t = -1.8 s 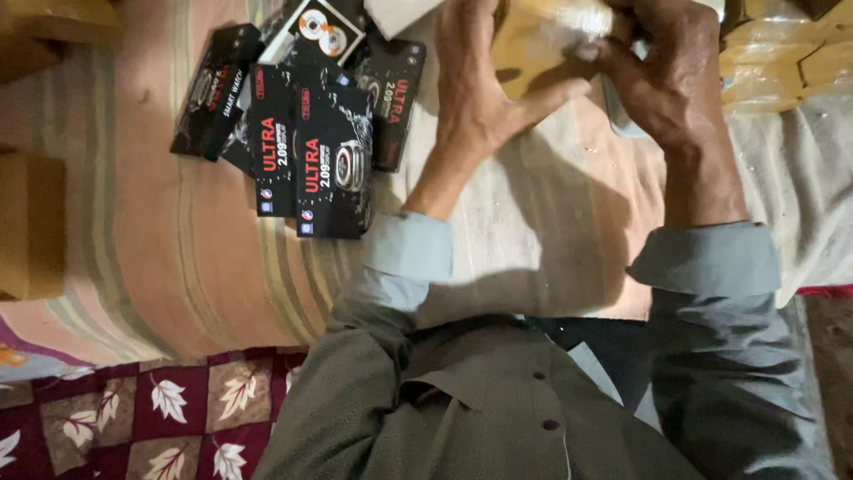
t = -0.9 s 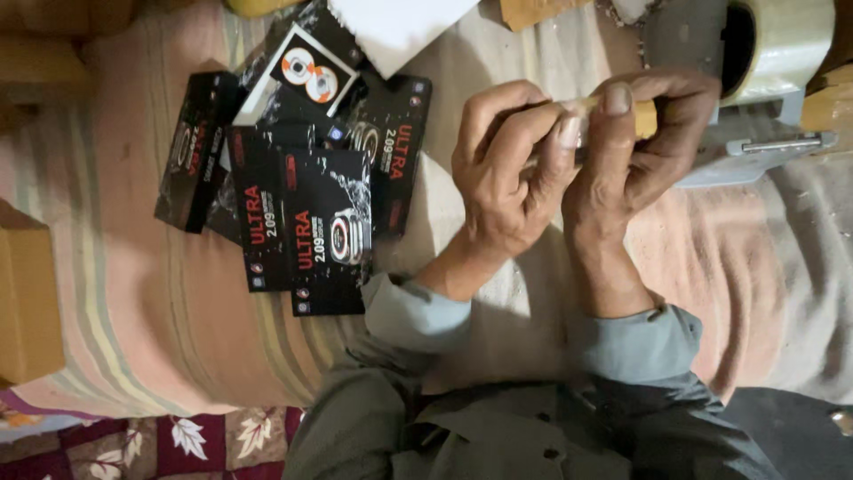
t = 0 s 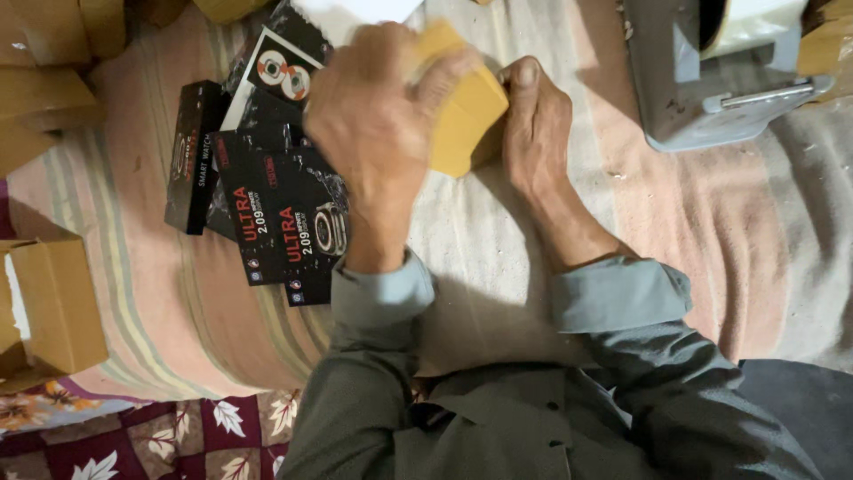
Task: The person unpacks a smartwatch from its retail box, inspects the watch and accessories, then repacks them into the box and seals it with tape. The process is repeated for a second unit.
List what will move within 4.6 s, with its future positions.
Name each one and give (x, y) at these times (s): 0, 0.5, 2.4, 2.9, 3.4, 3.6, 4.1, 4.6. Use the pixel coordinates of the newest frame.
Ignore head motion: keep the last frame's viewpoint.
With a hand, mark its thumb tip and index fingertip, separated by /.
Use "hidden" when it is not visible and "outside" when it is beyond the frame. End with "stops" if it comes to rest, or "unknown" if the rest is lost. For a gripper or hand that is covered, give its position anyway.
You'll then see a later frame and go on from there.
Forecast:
taped yellow-brown cardboard box: (461, 100) (503, 112) (519, 105) (524, 99) (565, 79) (563, 64) (535, 75) (551, 111)
left hand: (468, 66)/(408, 57) (424, 66)/(405, 32) (513, 164)/(493, 75) (506, 150)/(485, 71) (580, 122)/(514, 46) (578, 106)/(502, 35) (496, 163)/(485, 49) (538, 106)/(504, 61)
right hand: (533, 64)/(511, 82) (590, 45)/(588, 53) (532, 167)/(547, 74) (557, 113)/(561, 53) (626, 83)/(568, 62) (629, 89)/(583, 44) (633, 52)/outside (543, 86)/(617, 40)

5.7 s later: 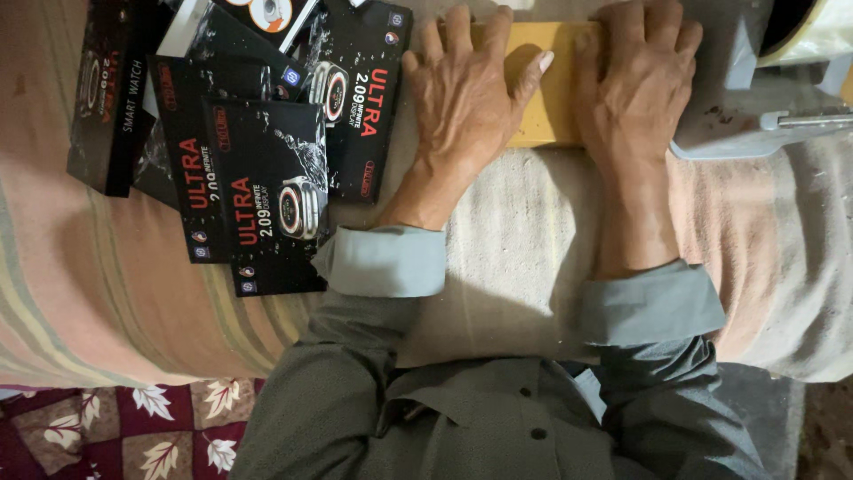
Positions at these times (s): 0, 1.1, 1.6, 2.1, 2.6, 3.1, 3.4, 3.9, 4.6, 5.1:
taped yellow-brown cardboard box: (549, 84) (540, 84) (532, 87) (535, 89) (536, 89) (540, 89) (537, 91) (540, 92) (528, 100) (540, 141)
left hand: (544, 62)/(503, 12) (542, 84)/(496, 5) (533, 71)/(493, 12) (524, 60)/(497, 10) (520, 63)/(497, 7) (520, 64)/(501, 7) (517, 60)/(501, 9) (533, 66)/(523, 17) (510, 52)/(469, 31) (450, 92)/(425, 38)
right hand: (587, 41)/(608, 18) (579, 50)/(605, 23) (570, 75)/(609, 19) (575, 63)/(590, 19) (576, 66)/(595, 18) (592, 62)/(597, 23) (578, 58)/(596, 21) (564, 72)/(586, 29) (565, 67)/(628, 30) (671, 137)/(690, 101)

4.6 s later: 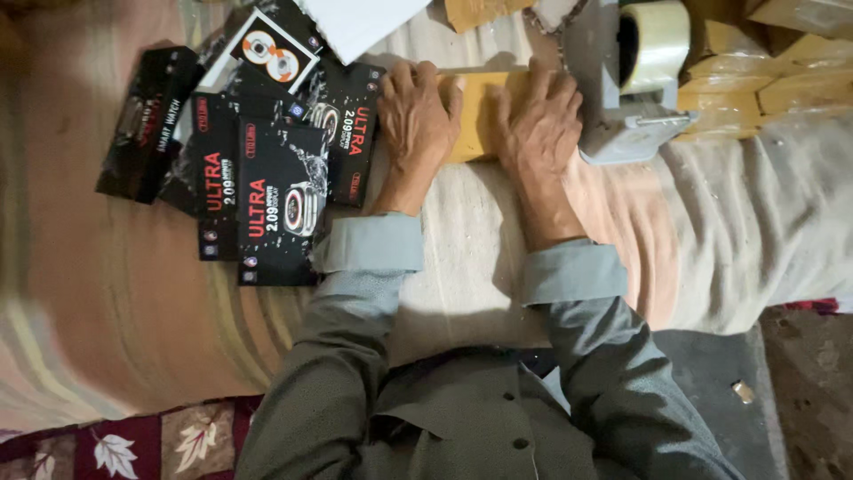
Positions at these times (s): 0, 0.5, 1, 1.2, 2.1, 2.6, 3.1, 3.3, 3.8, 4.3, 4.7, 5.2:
taped yellow-brown cardboard box: (477, 117) (485, 134) (756, 136) outside hidden hidden hidden hidden hidden hidden hidden hidden
black ULTRA smartwatch box lid: (346, 133) (346, 133) (346, 133) (346, 133) (346, 133) (346, 133) (346, 133) (346, 133) (308, 61) (395, 46) (478, 32) (483, 48)
white smartwatch box base with tray: hidden hidden hidden hidden hidden hidden hidden hidden hidden hidden (488, 37) (491, 63)
left hand: (460, 85)/(429, 73) (418, 101)/(398, 65) (464, 94)/(477, 96) (492, 110)/(482, 114) (483, 115)/(474, 121) (478, 113)/(466, 120) (477, 117)/(465, 124) (452, 101)/(468, 106) (465, 97)/(456, 100) (437, 82)/(436, 67) (511, 18)/outside (493, 30)/outside
right hand: (499, 91)/(537, 64) (574, 122)/(582, 100) (824, 240)/(850, 192) outside outside outside (558, 135)/(551, 136) (445, 114)/(447, 80) (319, 34)/(372, 9) unknown

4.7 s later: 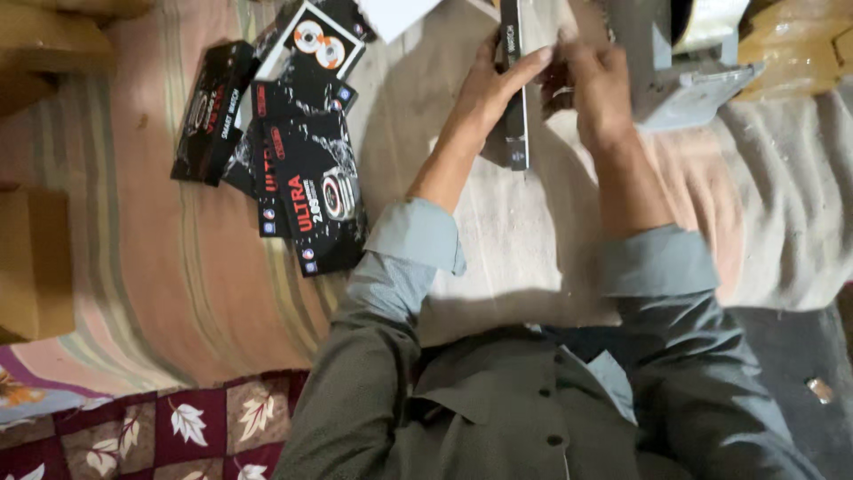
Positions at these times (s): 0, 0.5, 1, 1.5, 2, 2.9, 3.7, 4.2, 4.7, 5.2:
black ULTRA smartwatch box lid: (510, 73) (516, 90) (513, 98) (454, 90) (406, 96) (399, 109) stops
white smartwatch box base with tray: (521, 77) (525, 99) (515, 98) (505, 98) (512, 103) (511, 122) (452, 107) (463, 103) (453, 95) (453, 97)
smartwatch body: hidden hidden hidden (494, 60) (495, 59) hidden (510, 73) (510, 73) (508, 83) (524, 49)
black watch strap: hidden hidden hidden (520, 103) (528, 102) hidden (509, 160) stops
white paper manual: hidden hidden hidden (485, 121) (495, 125) hidden (521, 134) stops
left hand: (540, 59)/(508, 33) (524, 70)/(518, 45) (522, 70)/(521, 51) (474, 71)/(443, 51) (482, 78)/(455, 67) (494, 108)/(468, 89) (470, 85)/(461, 67) (442, 82)/(479, 79) (432, 73)/(473, 68) (434, 73)/(472, 69)
right hand: (568, 37)/(553, 66) (538, 82)/(528, 75) (533, 88)/(519, 79) (556, 89)/(551, 75) (548, 104)/(541, 89) (564, 93)/(564, 101) (564, 74)/(541, 86) (534, 84)/(537, 86) (499, 95)/(518, 70) (536, 61)/(531, 48)

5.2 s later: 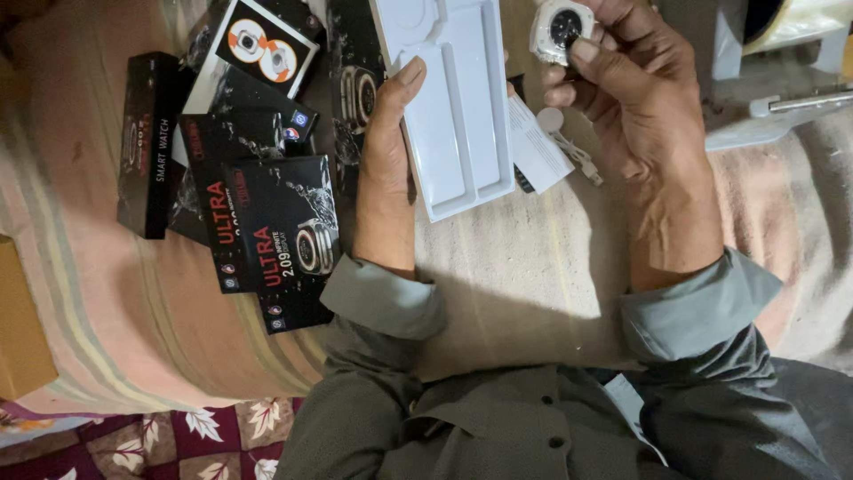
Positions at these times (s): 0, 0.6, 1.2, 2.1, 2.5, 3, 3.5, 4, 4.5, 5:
white smartwatch box base with tray: (445, 99) (470, 99) (501, 112) (481, 99) (483, 103) (486, 102) stops
smartwatch body: (562, 29) (566, 62) (583, 56) (600, 73) (633, 61) (658, 56) (667, 69) (579, 132) (599, 103) (639, 56)
left hand: (411, 72)/(477, 43) (440, 71)/(503, 55) (463, 88)/(522, 70) (456, 68)/(503, 67) (456, 71)/(497, 67) (461, 71)/(499, 66) (461, 70)/(498, 73) (458, 77)/(490, 60) (457, 79)/(491, 68) (469, 70)/(509, 73)
right hand: (580, 38)/(574, 15) (584, 41)/(569, 31) (615, 8)/(563, 17) (621, 8)/(585, 56) (663, 18)/(611, 43) (699, 18)/(632, 21) (724, 31)/outside (528, 98)/(667, 15) (522, 111)/(554, 51) (727, 4)/(616, 56)

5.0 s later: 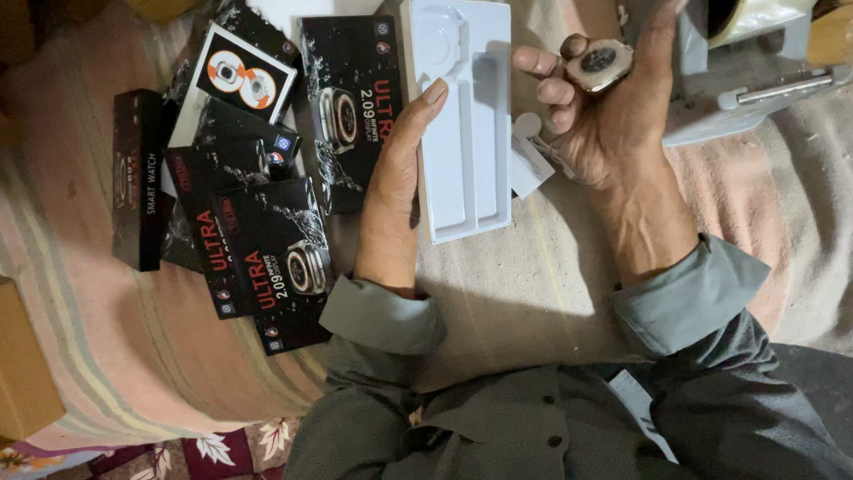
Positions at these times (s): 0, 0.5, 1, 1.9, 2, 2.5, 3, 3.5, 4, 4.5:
white smartwatch box base with tray: (461, 117) (460, 120) (461, 122) (461, 121) (463, 120) (466, 123) (475, 127) (476, 129) (480, 130) (513, 153)
smartwatch body: (600, 64) (596, 64) (598, 73) (569, 64) (571, 60) (546, 50) (544, 46) (554, 42) (548, 71) (549, 70)
left hand: (436, 91)/(478, 89) (435, 90)/(477, 92) (438, 95)/(478, 100) (438, 92)/(482, 88) (437, 92)/(481, 90) (436, 96)/(473, 88) (447, 95)/(490, 94) (450, 102)/(504, 94) (452, 102)/(502, 102) (495, 124)/(512, 109)
right hand: (681, 7)/(581, 64) (681, 13)/(584, 66) (721, 5)/(587, 60) (602, 42)/(563, 34) (605, 39)/(564, 30) (606, 26)/outside (521, 80)/outside (529, 61)/outside (539, 63)/(539, 47) (534, 67)/(551, 35)

